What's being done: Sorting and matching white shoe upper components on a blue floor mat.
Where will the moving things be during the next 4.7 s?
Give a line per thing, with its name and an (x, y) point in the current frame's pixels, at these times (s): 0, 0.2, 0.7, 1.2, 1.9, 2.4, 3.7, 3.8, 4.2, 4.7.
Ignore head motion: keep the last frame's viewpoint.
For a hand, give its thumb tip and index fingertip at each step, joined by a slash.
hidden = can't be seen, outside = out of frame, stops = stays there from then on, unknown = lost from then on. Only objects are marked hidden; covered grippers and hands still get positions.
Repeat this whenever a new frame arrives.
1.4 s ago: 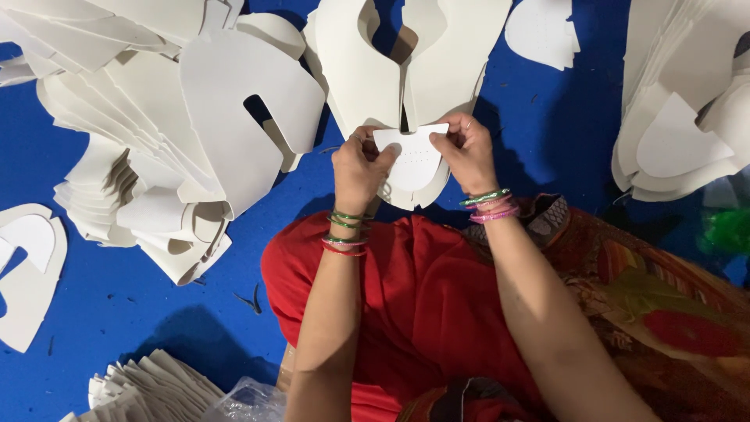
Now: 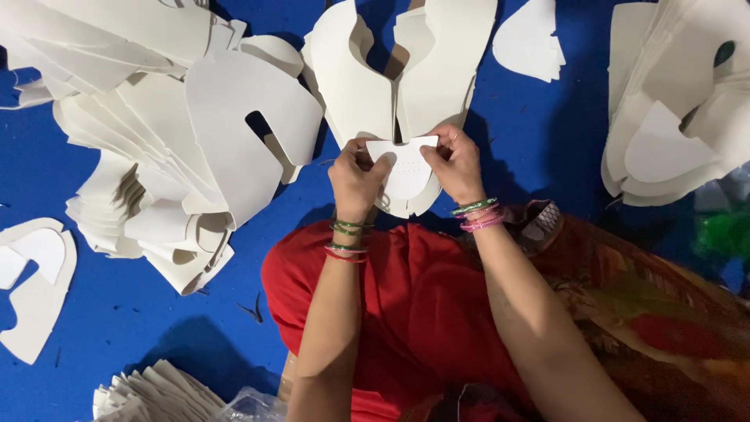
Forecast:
small white toe cap piece: (525, 42) (525, 42) (525, 42) (525, 42) (525, 42) (525, 42) (526, 51) (525, 54) (532, 30) (391, 152)
cream U-shaped shoe upper: (243, 107) (243, 107) (243, 107) (243, 107) (243, 107) (274, 135) (386, 120) stops
left hand: (388, 156)/(372, 145) (388, 156)/(370, 145) (389, 157)/(369, 146) (390, 163)/(369, 134) (391, 176)/(376, 160) (232, 155)/(207, 130) (353, 167)/(345, 150) (353, 165)/(346, 148) (359, 156)/(355, 142) (377, 143)/(369, 139)
right hand: (423, 149)/(428, 140) (424, 147)/(430, 139) (422, 144)/(427, 138) (422, 149)/(434, 123) (417, 179)/(402, 140) (421, 168)/(417, 137) (526, 78)/(550, 63) (518, 84)/(545, 62) (527, 44)/(541, 32) (419, 132)/(421, 110)

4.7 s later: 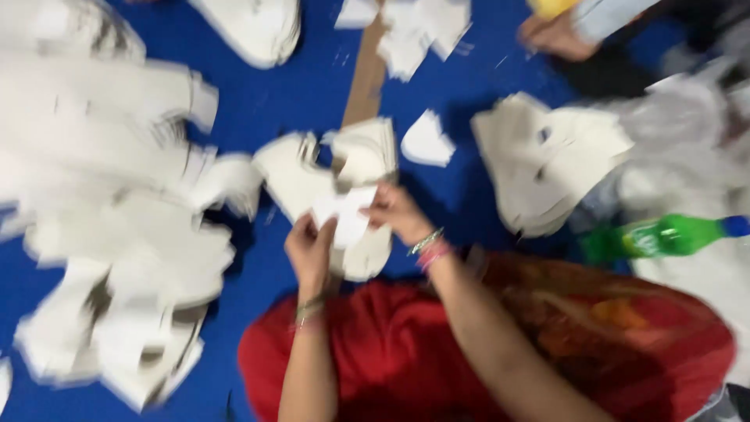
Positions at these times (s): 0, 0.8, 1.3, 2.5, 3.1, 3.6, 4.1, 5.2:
small white toe cap piece: (346, 215) (355, 234) (356, 229) (356, 236) (356, 237) (356, 233) (349, 243) hidden
cream U-shaped shoe upper: (170, 252) (170, 252) (170, 252) (170, 252) (170, 252) (170, 252) (129, 236) (395, 192)
left hand: (333, 220)/(326, 219) (344, 241)/(332, 238) (346, 240)/(329, 229) (349, 243)/(331, 239) (348, 246)/(332, 240) (344, 247)/(331, 223) (215, 221)/(189, 212) unknown
right hand: (365, 209)/(363, 194) (375, 230)/(377, 218) (373, 226)/(377, 216) (373, 232)/(381, 226) (373, 232)/(378, 227) (370, 232)/(374, 200) (364, 246)/(353, 225) (351, 197)/(344, 182)

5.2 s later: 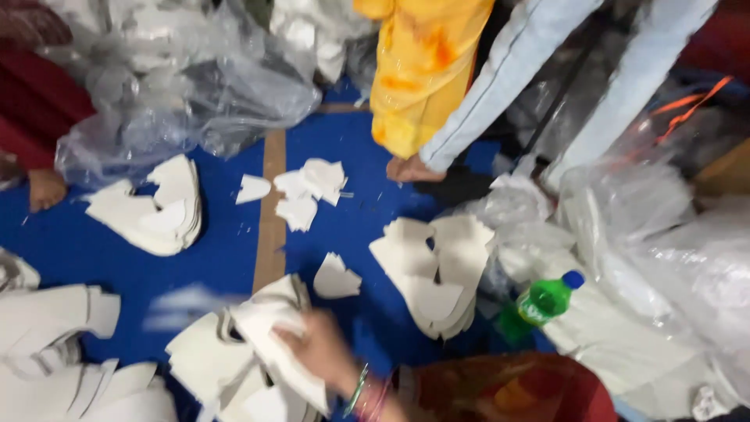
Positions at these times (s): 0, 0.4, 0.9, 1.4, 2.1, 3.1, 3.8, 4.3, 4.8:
small white toe cap piece: (335, 278) (335, 278) (335, 278) (335, 278) (350, 249) (224, 363) (289, 372) stops
cream U-shaped shoe upper: (279, 340) (297, 313) (279, 344) (282, 351) (277, 338) stops
right hand: (277, 334)/(269, 321) (296, 306)/(288, 302) (296, 318)/(301, 300) (302, 320)/(300, 276) (367, 256)/(376, 244) (300, 359)/(292, 344) (308, 352)/(300, 334) (305, 350)/(298, 339) (307, 354)/(300, 343)

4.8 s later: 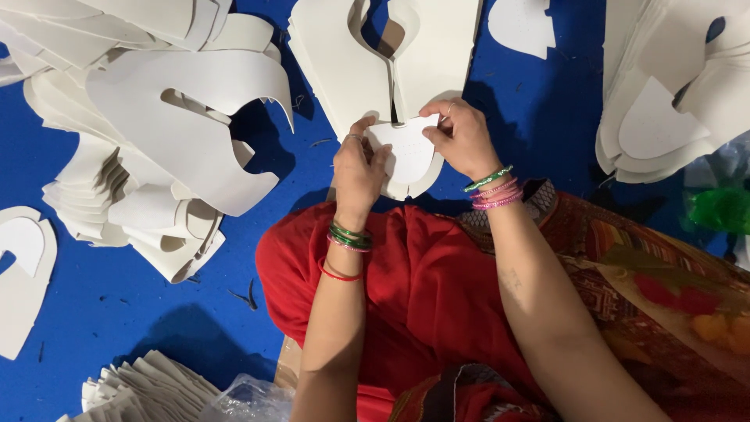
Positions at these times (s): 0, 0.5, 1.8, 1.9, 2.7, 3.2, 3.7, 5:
small white toe cap piece: (405, 149) (404, 151) (404, 155) (404, 154) (399, 163) (406, 158) hidden hidden
small white toe cap piece: (519, 23) (519, 23) (519, 23) (519, 23) (519, 23) (519, 23) (519, 23) outside
cream U-shaped shoe upper: (173, 121) (173, 121) (173, 121) (173, 121) (163, 102) (285, 69) (418, 129) (418, 105)
left hand: (388, 149)/(371, 117) (385, 151)/(371, 118) (385, 152)/(370, 120) (385, 152)/(369, 117) (189, 124)/(117, 116) (231, 104)/(221, 66) (377, 147)/(389, 138) (399, 146)/(398, 119)
right hand: (426, 132)/(424, 115) (424, 133)/(422, 117) (422, 132)/(422, 121) (421, 132)/(422, 118) (406, 188)/(400, 145) (430, 134)/(419, 115) (453, 119)/(466, 87) (574, 3)/outside

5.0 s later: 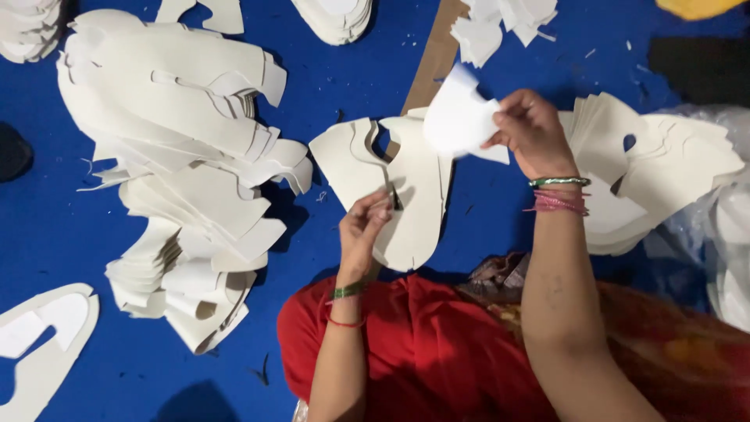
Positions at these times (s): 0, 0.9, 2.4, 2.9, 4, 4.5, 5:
small white toe cap piece: (459, 117) (406, 223) stops
left hand: (384, 213)/(383, 194) (392, 221)/(382, 209) (390, 220)/(381, 211) (394, 223)/(384, 226) (390, 224)/(382, 217) (391, 222)/(381, 212) (391, 223)/(374, 196)
right hand: (495, 119)/(498, 110) (423, 218)/(428, 216) (426, 223)/(430, 223) (430, 222)/(427, 216) (425, 236)/(420, 221) (424, 232)/(425, 221) (421, 236)/(430, 220)

